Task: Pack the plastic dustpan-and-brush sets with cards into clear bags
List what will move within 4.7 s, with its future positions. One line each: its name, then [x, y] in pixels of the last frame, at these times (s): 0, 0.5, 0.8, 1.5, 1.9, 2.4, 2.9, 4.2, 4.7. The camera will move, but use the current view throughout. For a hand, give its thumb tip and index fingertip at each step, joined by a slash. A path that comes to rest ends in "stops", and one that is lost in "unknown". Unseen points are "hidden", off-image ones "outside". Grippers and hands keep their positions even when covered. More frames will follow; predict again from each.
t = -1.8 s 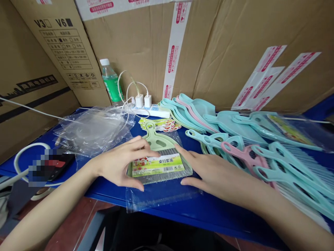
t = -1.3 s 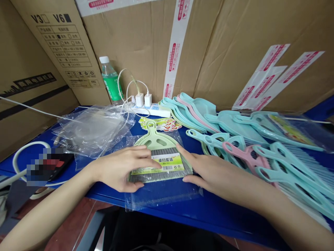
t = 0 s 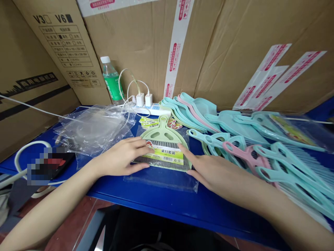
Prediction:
left hand: [150, 164]/[154, 155] [136, 139]/[141, 136] [137, 141]/[143, 136] [148, 153]/[151, 149] [149, 161]/[152, 155] [150, 162]/[153, 158] [149, 158]/[149, 161] [147, 163]/[146, 167] [141, 178]/[148, 176]
right hand: [190, 167]/[175, 147] [196, 165]/[177, 150] [200, 166]/[178, 150] [191, 163]/[179, 157] [186, 163]/[181, 161] [187, 162]/[188, 166] [185, 164]/[188, 167] [189, 163]/[188, 171] [195, 162]/[190, 172]

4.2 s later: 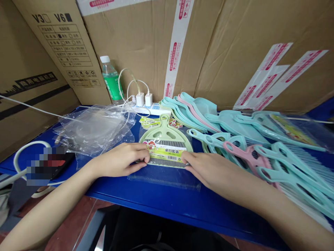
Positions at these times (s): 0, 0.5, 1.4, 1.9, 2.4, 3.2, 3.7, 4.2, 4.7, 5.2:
left hand: [147, 163]/[146, 168] [141, 179]/[148, 176] [145, 153]/[146, 160] [146, 151]/[146, 157] [151, 154]/[145, 159] [149, 152]/[144, 159] [146, 152]/[146, 156] [150, 154]/[147, 162] [150, 155]/[149, 158] [148, 156]/[154, 154]
right hand: [189, 163]/[188, 171] [195, 162]/[190, 172] [184, 162]/[188, 172] [185, 160]/[188, 169] [184, 156]/[186, 164] [186, 155]/[192, 163] [189, 155]/[193, 165] [177, 160]/[180, 166] [176, 161]/[177, 165] [177, 160]/[169, 164]

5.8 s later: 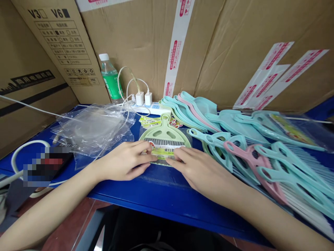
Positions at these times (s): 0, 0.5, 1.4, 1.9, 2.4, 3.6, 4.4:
left hand: [149, 163]/[157, 160] [152, 165]/[155, 160] [146, 166]/[145, 173] [149, 149]/[146, 153] [147, 148]/[148, 148] [144, 149]/[158, 154] [133, 145]/[147, 151]
right hand: [178, 162]/[169, 166] [178, 163]/[168, 165] [177, 163]/[169, 169] [176, 159]/[177, 169] [181, 155]/[174, 156] [176, 159]/[164, 154] [191, 160]/[185, 163]

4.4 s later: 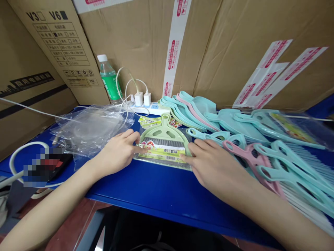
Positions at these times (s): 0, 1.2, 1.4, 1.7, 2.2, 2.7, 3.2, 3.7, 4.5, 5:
left hand: [131, 146]/[146, 152] [138, 147]/[135, 150] [139, 147]/[134, 151] [138, 147]/[137, 147] [135, 148]/[139, 145] [134, 149]/[139, 145] [135, 147]/[138, 145] [137, 144]/[136, 145] [146, 154]/[138, 151] [140, 147]/[139, 146]
right hand: [190, 160]/[185, 163] [191, 155]/[190, 161] [190, 155]/[188, 159] [191, 155]/[187, 154] [193, 154]/[186, 152] [193, 156]/[186, 151] [193, 154]/[187, 153] [188, 151]/[188, 152] [185, 154]/[188, 159] [188, 153]/[185, 153]

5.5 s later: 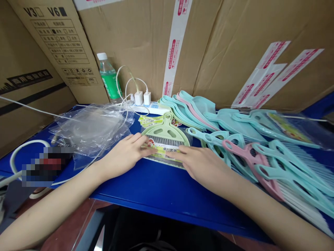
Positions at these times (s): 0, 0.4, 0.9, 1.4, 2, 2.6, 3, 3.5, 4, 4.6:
left hand: [141, 148]/[155, 151] [134, 144]/[145, 149] [135, 143]/[139, 149] [141, 144]/[139, 146] [140, 145]/[139, 146] [136, 146]/[138, 146] stops
right hand: [185, 158]/[165, 156] [191, 157]/[183, 163] [193, 155]/[191, 163] [190, 155]/[189, 161] [187, 153]/[186, 159] [189, 151]/[185, 152] [190, 152]/[185, 152] [188, 152]/[182, 147] [189, 153]/[182, 148] [190, 154]/[183, 150]

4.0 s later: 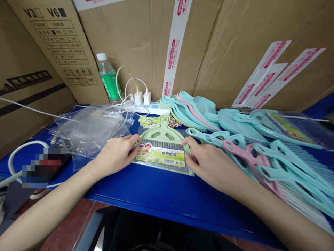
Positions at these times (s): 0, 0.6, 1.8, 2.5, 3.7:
green dustpan-and-brush set with card in clear bag: [163, 147] [162, 148] [161, 146] [165, 142] [181, 146]
left hand: [135, 147]/[138, 144] [136, 147]/[138, 144] [134, 146]/[137, 143] [143, 150]/[144, 150] [145, 143]/[143, 132]
right hand: [189, 153]/[182, 148] [190, 154]/[183, 151] [191, 147]/[184, 144] [178, 139]/[174, 132] [189, 126]/[184, 120]

